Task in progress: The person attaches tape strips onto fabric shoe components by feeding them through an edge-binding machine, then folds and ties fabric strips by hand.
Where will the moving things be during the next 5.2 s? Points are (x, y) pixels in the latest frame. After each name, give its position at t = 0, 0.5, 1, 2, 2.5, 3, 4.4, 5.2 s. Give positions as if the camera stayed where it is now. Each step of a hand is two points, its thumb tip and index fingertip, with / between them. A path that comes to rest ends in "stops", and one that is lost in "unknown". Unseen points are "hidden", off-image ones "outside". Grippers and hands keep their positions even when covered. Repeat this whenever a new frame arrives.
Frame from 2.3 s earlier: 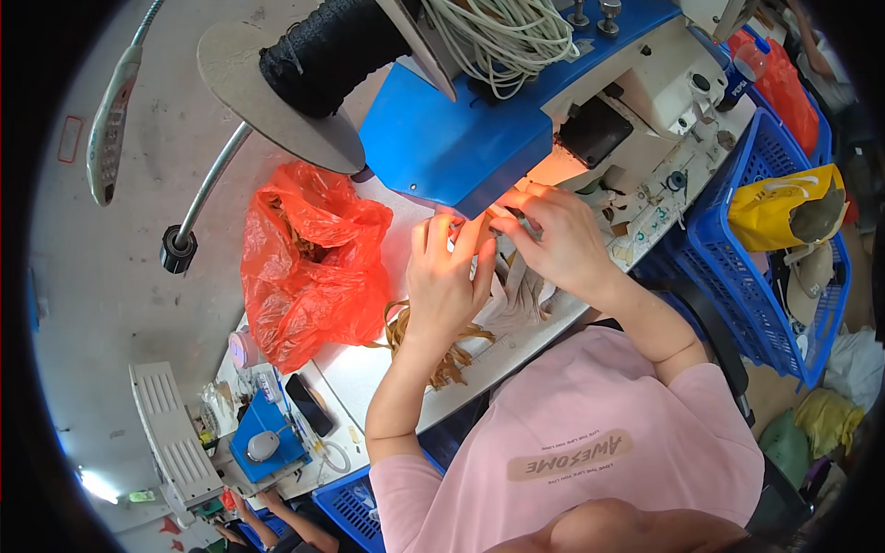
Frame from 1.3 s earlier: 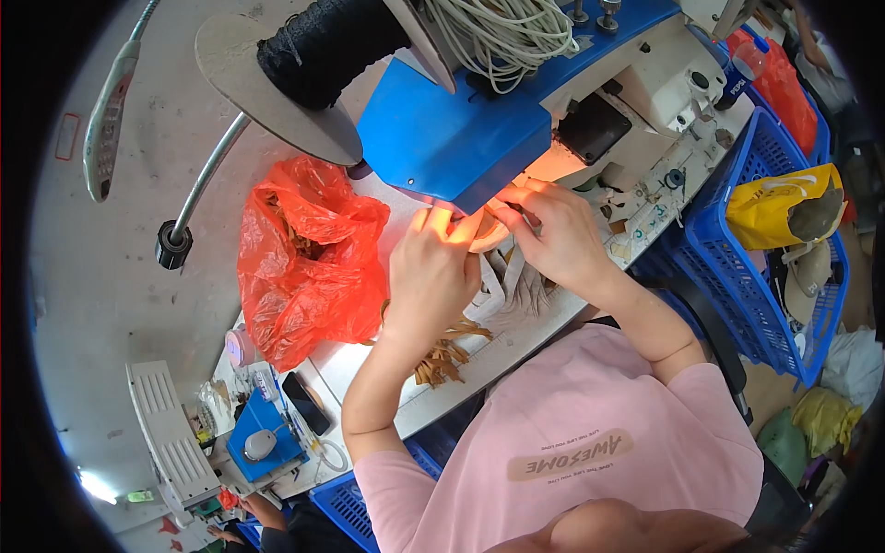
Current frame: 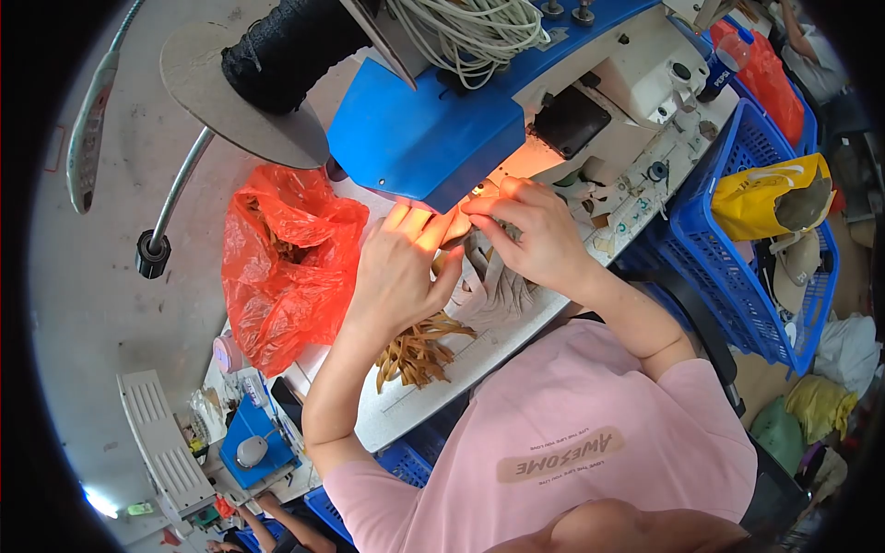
tan fabric strip with grey backing: (456, 228) (453, 235) (466, 231) (469, 220) (454, 217) (403, 198) (423, 315) (437, 310)
left hand: (453, 252)/(450, 216) (459, 247)/(449, 218) (465, 245)/(453, 208) (476, 244)/(459, 206) (437, 213)/(432, 195) (385, 184)/(387, 187) (424, 335)/(426, 320) (415, 338)/(397, 309)
right hand: (477, 221)/(474, 210) (478, 224)/(474, 213) (477, 217)/(475, 201) (484, 216)/(475, 197) (477, 222)/(470, 207) (478, 228)/(471, 216) (449, 321)/(444, 311) (450, 312)/(451, 313)

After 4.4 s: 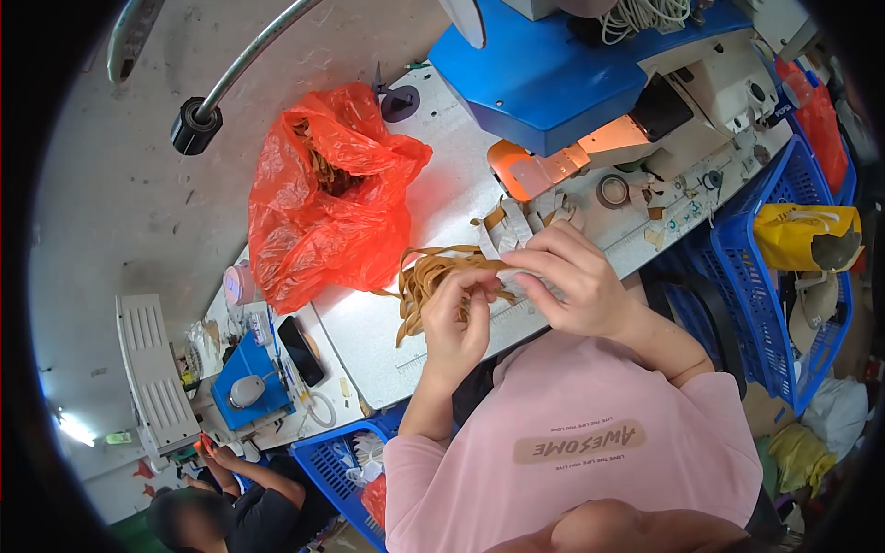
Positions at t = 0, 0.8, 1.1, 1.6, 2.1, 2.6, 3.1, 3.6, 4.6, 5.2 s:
tan fabric strip with grey backing: hidden hidden hidden hidden (524, 263) (463, 200) (364, 165) (564, 270) (557, 180) (556, 170)
left hand: (478, 288)/(484, 272) (466, 290)/(453, 255) (446, 288)/(434, 258) (421, 274)/(421, 257) (518, 273)/(513, 264) (417, 178)/(422, 180) (304, 177)/(308, 168) (589, 313)/(597, 300) (547, 201)/(549, 158) (546, 189)/(544, 157)
right hand: (519, 274)/(518, 262) (508, 269)/(508, 270) (489, 281)/(489, 280) (550, 249)/(550, 245) (545, 272)/(541, 267) (540, 273)/(519, 256) (543, 268)/(526, 259) (555, 244)/(556, 258) (577, 186)/(563, 157) (572, 169)/(563, 157)

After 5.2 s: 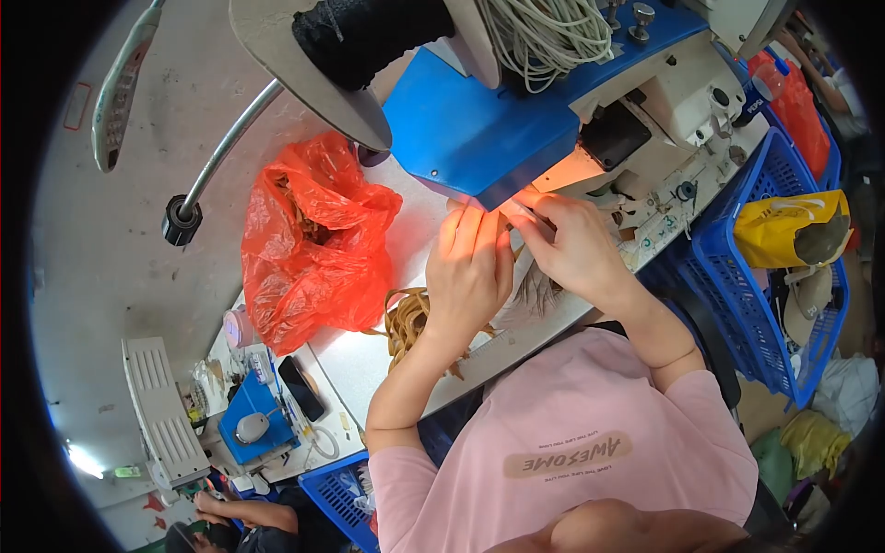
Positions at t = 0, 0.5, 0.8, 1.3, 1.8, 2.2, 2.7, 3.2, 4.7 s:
tan fabric strip with grey backing: (509, 216) (509, 208) (516, 206) (521, 205) (518, 207) (516, 212) (513, 214) (510, 214) (484, 229)
left hand: (502, 234)/(496, 204) (501, 233)/(497, 205) (501, 233)/(496, 206) (496, 228)/(494, 203) (496, 229)/(492, 203) (498, 232)/(494, 206) (501, 229)/(495, 205) (499, 228)/(496, 208) (476, 231)/(468, 228)
right hand: (522, 214)/(515, 201) (520, 202)/(524, 191) (534, 200)/(533, 194) (521, 205)/(520, 200) (545, 196)/(535, 193) (532, 192)/(524, 189) (526, 202)/(524, 195) (524, 212)/(516, 196) (509, 247)/(513, 243)

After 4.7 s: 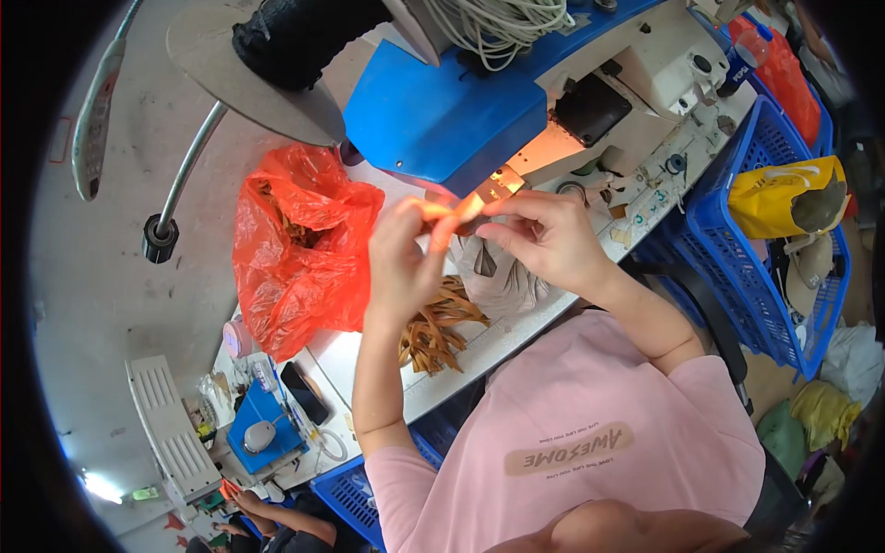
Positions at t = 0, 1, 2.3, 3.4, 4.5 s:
tan fabric strip with grey backing: (463, 217) (482, 222) (483, 218) (471, 213) (474, 214)
left hand: (455, 220)/(446, 218) (477, 230)/(473, 199) (484, 232)/(476, 196) (448, 234)/(464, 190) (480, 229)/(466, 198)
right hand: (490, 234)/(495, 229) (492, 201)/(487, 189) (498, 189)/(494, 183) (490, 204)/(490, 198) (491, 205)/(489, 197)

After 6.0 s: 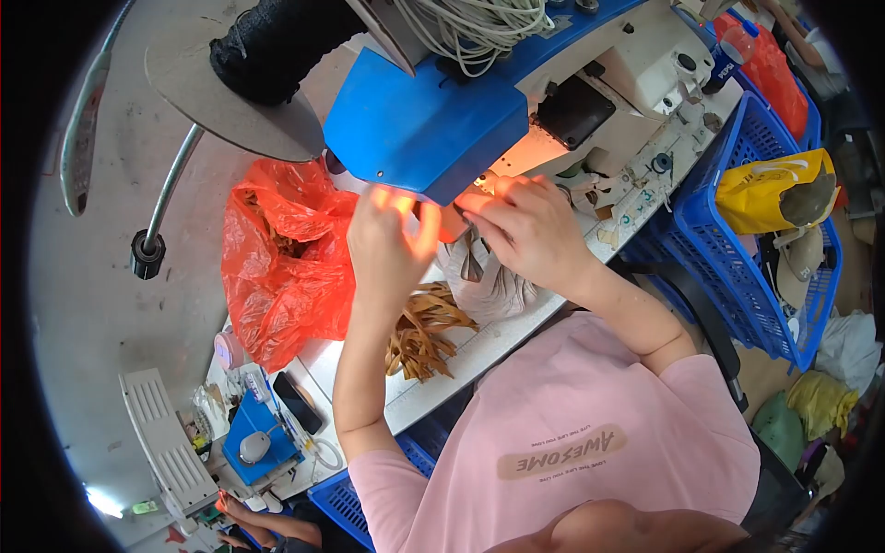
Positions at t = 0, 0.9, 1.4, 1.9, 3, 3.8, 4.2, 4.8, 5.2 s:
tan fabric strip with grey backing: (445, 210) (413, 220) (460, 314) (428, 348) hidden hidden hidden hidden hidden
tan fabric strip with grey backing: hidden hidden hidden hidden (469, 281) (420, 242) (308, 252) (499, 294) (503, 260)
left hand: (433, 203)/(427, 188) (407, 226)/(399, 223) (510, 391)/(495, 388) (456, 379)/(437, 372) (460, 292)/(458, 276) (364, 231)/(367, 219) (283, 256)/(280, 240) (518, 329)/(533, 318) (510, 304)/(527, 291)
right hand: (477, 220)/(472, 205) (479, 222)/(477, 214) (463, 297)/(448, 287) (450, 339)/(434, 336) (487, 289)/(481, 278) (479, 299)/(476, 296) (479, 299)/(480, 294) (481, 270)/(469, 269) (496, 241)/(484, 243)

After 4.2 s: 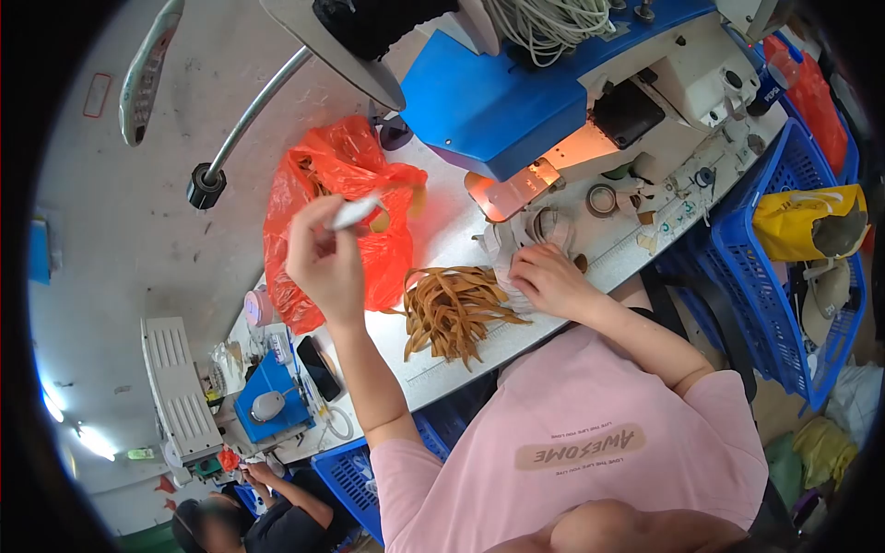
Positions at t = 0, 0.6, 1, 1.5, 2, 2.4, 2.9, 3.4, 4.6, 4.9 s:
tan fabric strip with grey backing: (362, 212) (542, 275) (548, 244) (528, 200) (532, 195) (531, 191) (525, 191) (524, 188) (545, 171) (553, 171)
left hand: (337, 213)/(337, 197) (554, 314)/(570, 304) (550, 288)/(567, 277) (548, 278)/(551, 251) (524, 229)/(525, 190) (521, 226)/(525, 188) (520, 222)/(514, 184) (520, 215)/(513, 183) (511, 209)/(505, 184) (512, 207)/(507, 179)
right hand: (517, 284)/(519, 279) (528, 248)/(517, 246) (544, 224)/(532, 226) (544, 215)/(529, 193) (547, 198)/(534, 179) (545, 200)/(530, 171) (540, 186)/(531, 170) (538, 189)/(537, 174) (548, 171)/(538, 163) (551, 176)/(539, 167)

